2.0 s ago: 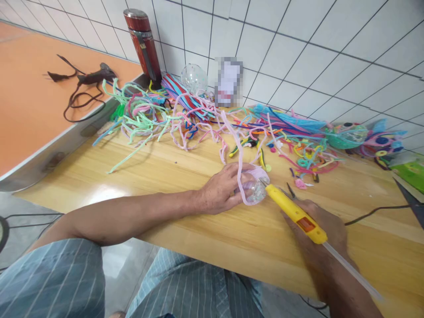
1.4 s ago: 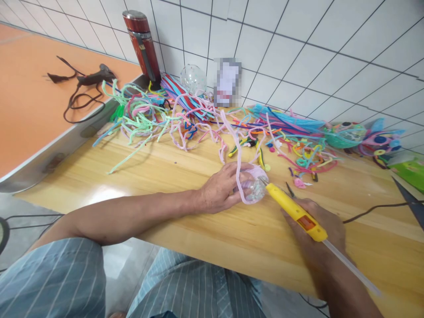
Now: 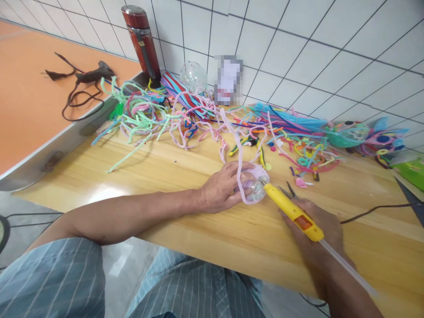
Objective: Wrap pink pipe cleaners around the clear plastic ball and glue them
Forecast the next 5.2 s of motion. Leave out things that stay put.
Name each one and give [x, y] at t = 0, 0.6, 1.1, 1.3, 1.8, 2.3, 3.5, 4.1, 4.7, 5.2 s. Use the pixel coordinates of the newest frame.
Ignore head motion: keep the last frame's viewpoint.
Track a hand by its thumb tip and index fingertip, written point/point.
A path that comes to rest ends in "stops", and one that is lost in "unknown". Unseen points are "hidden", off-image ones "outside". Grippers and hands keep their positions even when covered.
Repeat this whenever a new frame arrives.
yellow hot glue gun: [293, 213] [300, 214] [294, 210] [296, 212] [295, 212] [296, 213] [295, 213] [295, 213] [297, 213] [418, 197]
right hand: [287, 208]/[281, 205] [288, 208]/[285, 211] [286, 207]/[283, 204] [287, 208]/[283, 206] [286, 208]/[282, 204] [288, 208]/[283, 204] [286, 209]/[284, 206] [286, 209]/[282, 205] [288, 208]/[286, 207] [402, 196]/[390, 214]

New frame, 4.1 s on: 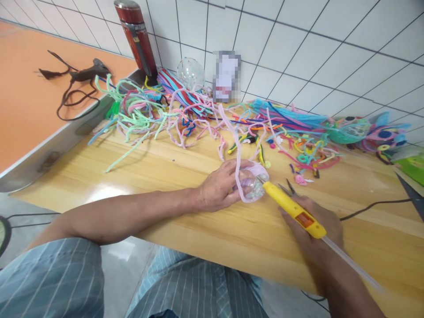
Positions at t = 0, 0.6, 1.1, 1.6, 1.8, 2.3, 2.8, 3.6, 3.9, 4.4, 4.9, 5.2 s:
yellow hot glue gun: [295, 210] [296, 210] [419, 193] [384, 199] [373, 201] stops
long pink pipe cleaner: [238, 152] [238, 152] [235, 150] [237, 151] [241, 149] [243, 145] [246, 143] [231, 142] [288, 141] [312, 160] [333, 168] [331, 173]
left hand: [248, 191]/[254, 180] [248, 191]/[254, 179] [245, 188]/[252, 181] [247, 189]/[251, 180] [248, 188]/[254, 177] [250, 187]/[259, 176] [255, 204]/[265, 174] [257, 198]/[259, 180] [256, 196]/[263, 174] [256, 200]/[264, 176] [255, 196]/[263, 176] [255, 196]/[264, 177]
right hand: [286, 206]/[282, 203] [287, 206]/[285, 205] [404, 193]/[392, 210] unknown

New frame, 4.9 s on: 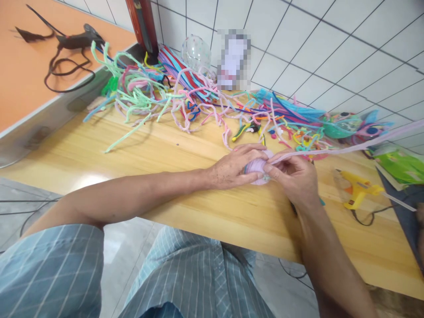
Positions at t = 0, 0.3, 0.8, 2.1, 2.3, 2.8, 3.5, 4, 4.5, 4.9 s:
long pink pipe cleaner: [338, 151] [335, 156] [344, 162] [335, 165] [336, 166] [335, 164] [334, 164] [330, 159] [273, 157] [291, 154]
left hand: [261, 179]/[269, 161] [261, 179]/[270, 162] [260, 180]/[269, 164] [255, 182]/[267, 168] [255, 183]/[266, 169] [258, 177]/[265, 168] [257, 177]/[265, 171] [256, 176]/[265, 170] [255, 174]/[263, 165] [255, 176]/[260, 166]
right hand: [262, 166]/[268, 163] [270, 162]/[274, 162] [267, 161]/[271, 163] [271, 165]/[273, 166] [271, 166]/[273, 166] [270, 164]/[272, 166] [271, 164]/[271, 164] [321, 164]/[360, 145] [258, 183]/[267, 157] [256, 179]/[271, 153]

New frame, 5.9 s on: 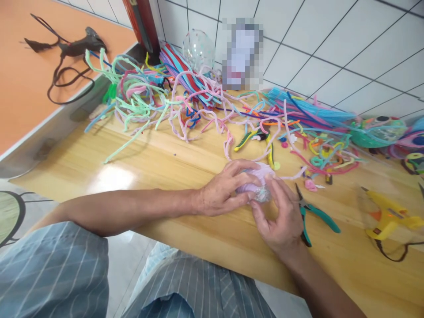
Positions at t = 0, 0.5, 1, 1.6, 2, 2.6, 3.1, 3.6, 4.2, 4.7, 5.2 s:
long pink pipe cleaner: [291, 178] [294, 180] [292, 180] [268, 152] [270, 151] [266, 147] [264, 151] [263, 149] [265, 149] [263, 158] [256, 158]
left hand: [254, 198]/[260, 188] [252, 198]/[262, 190] [251, 199]/[262, 188] [253, 195]/[262, 188] [257, 190]/[263, 186] [258, 188]/[265, 181] [260, 185]/[267, 175] [260, 181]/[268, 172] [260, 194]/[267, 177] [255, 193]/[262, 164] [253, 207]/[266, 168]
right hand: [251, 198]/[274, 179] [252, 198]/[275, 180] [251, 201]/[270, 178] [250, 199]/[267, 178] [256, 200]/[269, 177] [271, 200]/[270, 173] [255, 196]/[270, 170] [257, 193]/[271, 171] [255, 195]/[270, 172] [248, 201]/[267, 182] [248, 206]/[267, 186]

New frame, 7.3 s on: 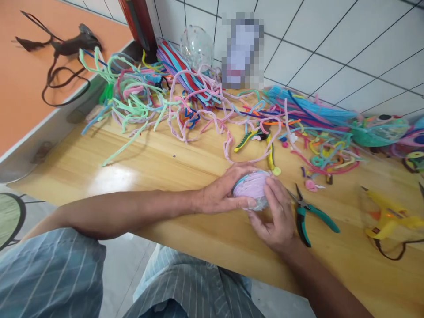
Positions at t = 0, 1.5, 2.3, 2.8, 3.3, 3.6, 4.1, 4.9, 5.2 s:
long pink pipe cleaner: [251, 161] [257, 165] [255, 167] [253, 167] [257, 166] stops
left hand: [253, 210]/[263, 172] [256, 196]/[259, 169] [258, 192]/[258, 171] [257, 190]/[256, 171] [257, 194]/[259, 172] stops
right hand: [250, 208]/[267, 188] [250, 205]/[270, 188] [247, 205]/[266, 190] [247, 205]/[263, 189] [246, 206]/[267, 196] [247, 205]/[258, 195] stops

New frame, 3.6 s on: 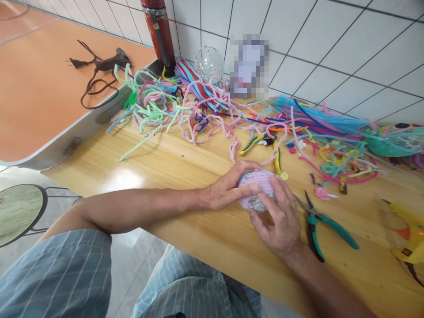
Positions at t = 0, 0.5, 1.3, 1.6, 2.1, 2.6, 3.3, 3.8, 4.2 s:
left hand: [260, 189]/[263, 171] [261, 190]/[263, 172] [262, 191]/[266, 173] [262, 192]/[266, 174] [262, 192]/[266, 174] [263, 189]/[264, 174] [262, 195]/[264, 171] [263, 197]/[264, 168] [264, 200]/[266, 169]
right hand: [251, 206]/[261, 191] [251, 206]/[263, 190] [252, 205]/[261, 192] [252, 205]/[261, 192] [253, 205]/[260, 194] [252, 208]/[260, 196] [251, 206]/[269, 190] [254, 205]/[274, 189] [254, 205]/[272, 187]

